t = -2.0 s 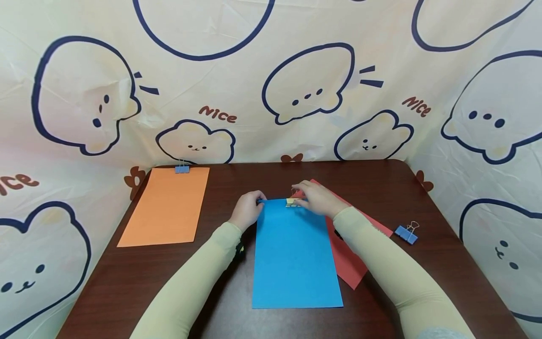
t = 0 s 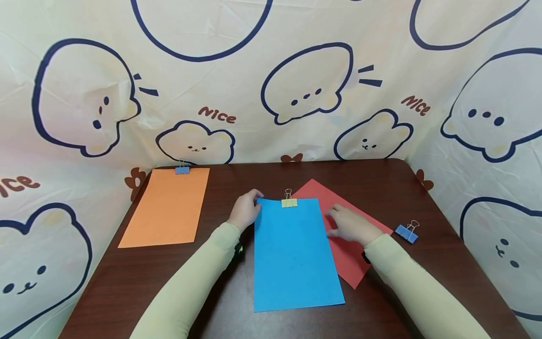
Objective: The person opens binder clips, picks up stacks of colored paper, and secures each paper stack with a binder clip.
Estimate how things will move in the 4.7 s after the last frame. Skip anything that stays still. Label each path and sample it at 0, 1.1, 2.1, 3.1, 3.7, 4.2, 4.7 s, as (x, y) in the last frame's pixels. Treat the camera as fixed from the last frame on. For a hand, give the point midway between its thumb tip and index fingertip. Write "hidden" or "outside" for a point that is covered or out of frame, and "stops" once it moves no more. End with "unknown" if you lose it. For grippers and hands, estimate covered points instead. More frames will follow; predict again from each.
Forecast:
blue paper stack: (294, 250) (294, 251) (291, 250) (279, 245) (266, 237) (260, 233) (255, 228)
yellow binder clip: (290, 202) (289, 203) (289, 202) (278, 199) (266, 194) (261, 190) (257, 186)
left hand: (257, 201) (275, 231) (276, 259) (266, 254) (254, 245) (248, 240) (244, 235)

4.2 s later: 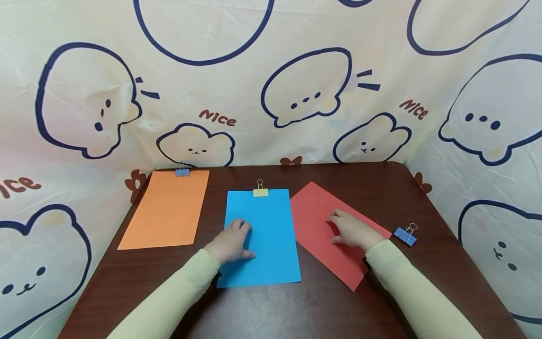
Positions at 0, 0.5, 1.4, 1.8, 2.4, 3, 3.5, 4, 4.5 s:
blue paper stack: (259, 234) (254, 230) (249, 223) (246, 221) (243, 217) (242, 214) (239, 211) (237, 209) (236, 207)
yellow binder clip: (261, 192) (257, 189) (252, 185) (250, 182) (248, 179) (246, 177) (244, 175) stops
left hand: (248, 242) (243, 237) (238, 231) (234, 227) (231, 223) (229, 221) (226, 219) (224, 217) (223, 216)

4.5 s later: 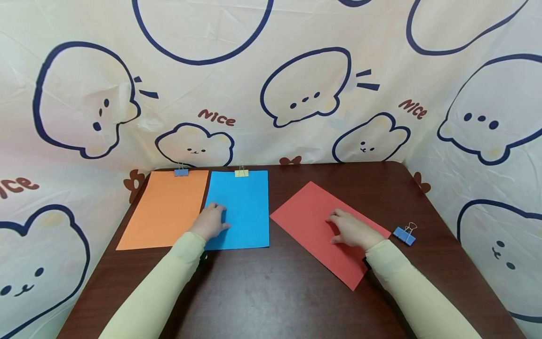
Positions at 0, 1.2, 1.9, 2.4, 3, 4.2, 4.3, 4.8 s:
left hand: (222, 216) (219, 214) (218, 213) (219, 213) (237, 218) (273, 241) (273, 240) (275, 235)

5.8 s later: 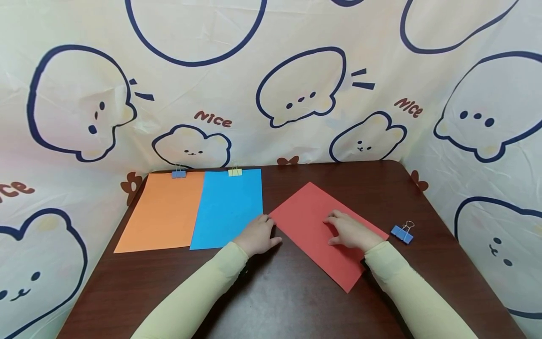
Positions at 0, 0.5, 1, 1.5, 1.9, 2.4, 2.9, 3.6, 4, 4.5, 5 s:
red paper stack: (329, 232) (328, 234) (326, 236) (325, 239) (324, 242) stops
right hand: (319, 232) (319, 235) (318, 237) (317, 240) (316, 242) (315, 243) (315, 244) (327, 235) (357, 217) (387, 217) (395, 220)

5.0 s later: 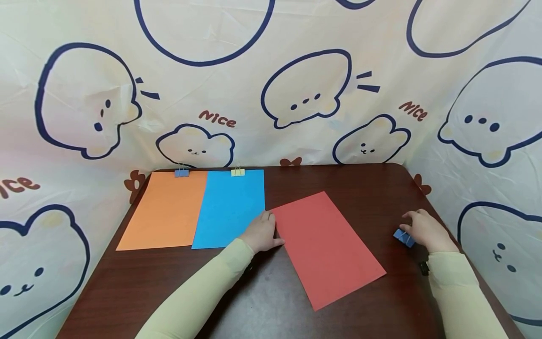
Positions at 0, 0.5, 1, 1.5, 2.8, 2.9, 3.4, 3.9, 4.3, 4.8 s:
blue binder clip: (404, 237) (405, 238) (404, 238) (401, 234) (376, 224) (375, 223) (374, 225) stops
right hand: (398, 223) (399, 229) (402, 231) (401, 228) (375, 224) (374, 225) (373, 227) (370, 230) (368, 231) (365, 222)

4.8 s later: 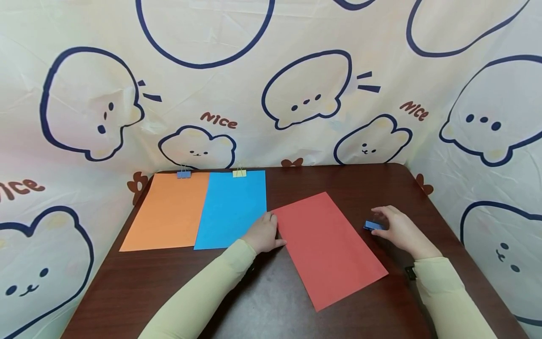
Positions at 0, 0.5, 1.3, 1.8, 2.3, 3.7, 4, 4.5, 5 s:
blue binder clip: (373, 225) (373, 226) (371, 227) (366, 225) (361, 224) (353, 225) stops
left hand: (276, 231) (276, 230) (276, 230) (275, 226) (275, 221) stops
right hand: (367, 222) (366, 224) (366, 224) (361, 223) (355, 223) (348, 224) stops

